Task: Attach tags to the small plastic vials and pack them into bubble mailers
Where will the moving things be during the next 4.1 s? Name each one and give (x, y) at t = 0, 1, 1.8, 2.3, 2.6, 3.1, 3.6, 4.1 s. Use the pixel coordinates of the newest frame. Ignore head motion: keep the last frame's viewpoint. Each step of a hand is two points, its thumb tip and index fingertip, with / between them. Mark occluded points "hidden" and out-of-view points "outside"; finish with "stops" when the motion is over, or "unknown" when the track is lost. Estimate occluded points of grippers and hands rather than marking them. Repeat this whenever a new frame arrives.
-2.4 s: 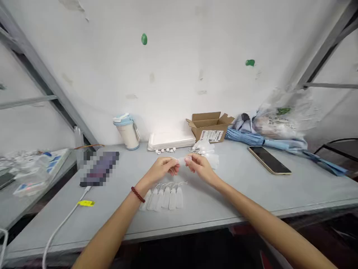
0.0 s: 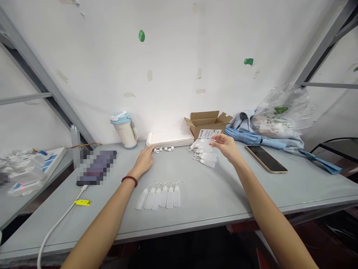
small translucent plastic vial: (177, 197) (177, 197) (186, 192) (181, 161) (178, 165) (181, 163) stops
small white tag cap: hidden (153, 154) (163, 158) (174, 161) stops
left hand: (151, 156)/(156, 146) (151, 155)/(157, 153) (166, 158)/(165, 159) (176, 162)/(177, 159) (176, 161)/(177, 159) (177, 163)/(177, 161) (179, 164)/(177, 169) (179, 162)/(176, 172)
right hand: (209, 143)/(212, 139) (210, 148)/(210, 147) (185, 195)/(181, 197) (186, 169)/(180, 171) (184, 172)/(181, 175) (186, 164)/(185, 162) (182, 161)/(185, 163) (185, 156)/(187, 161)

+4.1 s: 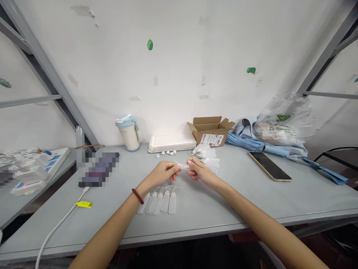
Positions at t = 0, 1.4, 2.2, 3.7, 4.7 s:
small translucent plastic vial: (184, 167) (183, 169) (214, 149) (183, 167) (213, 141)
small white tag cap: hidden hidden (158, 155) hidden (162, 164)
left hand: (182, 166)/(178, 176) (184, 168)/(177, 180) (154, 158)/(160, 153) (181, 164)/(178, 173) (169, 166)/(169, 161)
right hand: (188, 161)/(190, 166) (184, 167)/(186, 171) (210, 149)/(211, 147) (184, 165)/(185, 166) (215, 144)/(213, 141)

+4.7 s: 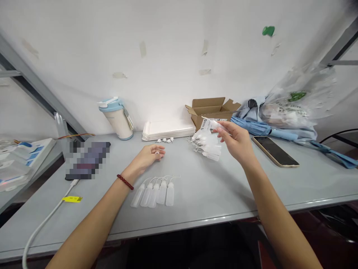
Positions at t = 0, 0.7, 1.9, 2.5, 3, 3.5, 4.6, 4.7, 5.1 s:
small translucent plastic vial: (214, 125) (215, 138) (213, 147) (213, 146) hidden hidden hidden hidden hidden
small translucent plastic vial: (170, 194) (170, 194) (170, 194) (170, 194) (170, 194) (177, 192) (180, 153) (179, 153) (178, 157)
small white tag cap: (157, 152) (157, 147) (159, 149) (158, 150) (164, 152) (163, 153) (166, 151) (170, 152) (172, 153)
left hand: (164, 154)/(165, 149) (165, 146)/(160, 151) (167, 149)/(162, 153) (165, 151)/(163, 149) (170, 155)/(166, 152) (172, 153)/(165, 154) (169, 147)/(168, 151) (172, 149)/(171, 151) (175, 153)/(173, 150)
right hand: (217, 127)/(215, 124) (213, 141)/(212, 138) (212, 147)/(214, 146) (211, 145)/(212, 146) (182, 187)/(173, 183) (177, 204)/(170, 199) (184, 162)/(178, 162) (184, 162)/(177, 161) (182, 164)/(183, 162)

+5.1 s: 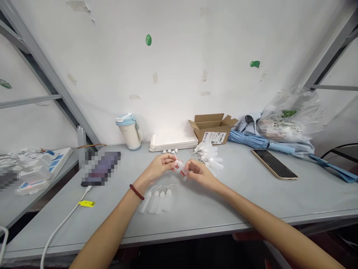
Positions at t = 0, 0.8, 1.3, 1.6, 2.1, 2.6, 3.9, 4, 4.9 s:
left hand: (179, 164)/(178, 161) (183, 169)/(180, 168) (184, 166)/(181, 164) (183, 164)/(179, 169) (184, 163)/(181, 173) (184, 167)/(180, 178) (183, 162)/(178, 175) (184, 165)/(180, 174) (185, 165)/(184, 170)
right hand: (186, 174)/(187, 172) (191, 170)/(191, 167) (189, 163)/(193, 167) (185, 163)/(188, 166) (188, 159)/(192, 165) (188, 161)/(193, 166) (185, 164)/(187, 166) (187, 162)/(189, 167) (189, 159)/(192, 168)

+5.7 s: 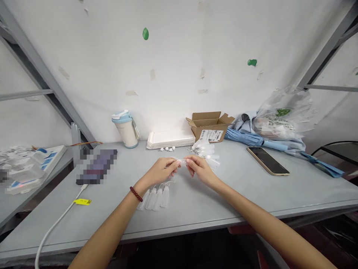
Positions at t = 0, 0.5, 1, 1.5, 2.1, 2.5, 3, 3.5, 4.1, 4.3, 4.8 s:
small translucent plastic vial: (183, 163) (187, 168) (184, 162) (184, 163) (208, 154) (209, 158) (207, 164) (203, 182) (195, 189) (199, 175) (206, 166)
small white tag cap: hidden hidden hidden hidden hidden (164, 150) (162, 153) (162, 157) stops
left hand: (181, 162)/(177, 173) (187, 170)/(185, 174) (181, 159)/(177, 171) (181, 161)/(180, 170) (163, 158)/(165, 150) (162, 157)/(166, 152) (162, 156)/(163, 155) (162, 158)/(163, 159) stops
right hand: (186, 159)/(185, 164) (188, 157)/(189, 169) (187, 161)/(185, 165) (187, 158)/(187, 168) (206, 154)/(203, 152) (208, 158)/(205, 156) (210, 169)/(211, 164) (208, 163)/(207, 164) (195, 190)/(200, 187) (199, 180)/(205, 181) (208, 172)/(208, 167)

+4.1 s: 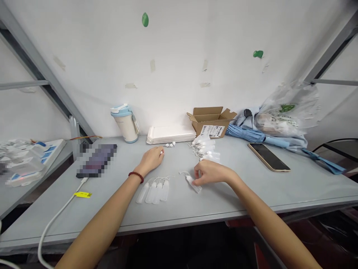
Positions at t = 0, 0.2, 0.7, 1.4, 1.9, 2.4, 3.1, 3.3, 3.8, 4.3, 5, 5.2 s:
small translucent plastic vial: (194, 184) (198, 170) (206, 162) (199, 169) hidden hidden hidden hidden hidden hidden hidden hidden
small translucent plastic vial: (165, 191) (165, 191) (165, 191) (168, 191) (178, 167) (177, 163) (182, 166) (183, 164) stops
small white tag cap: (162, 152) (161, 153) (162, 152) (161, 153) (167, 151) (174, 159) (178, 163) stops
left hand: (162, 153)/(163, 154) (162, 153)/(163, 154) (162, 153)/(163, 155) (162, 153)/(163, 154) (170, 152)/(168, 152) (178, 162)/(177, 161) (182, 165)/(181, 166) (184, 163)/(181, 164) (182, 160)/(180, 165) (184, 159)/(179, 170) (182, 160)/(179, 171) (182, 165)/(181, 165)
right hand: (194, 184)/(200, 182) (198, 175)/(204, 176) (208, 167)/(208, 163) (168, 207)/(163, 197) (177, 177)/(173, 173) (184, 173)/(181, 176) (188, 169)/(188, 165) (187, 168)/(189, 163) (189, 167)/(190, 161) (192, 166)/(192, 161) (188, 168)/(191, 162) (187, 168)/(191, 162)

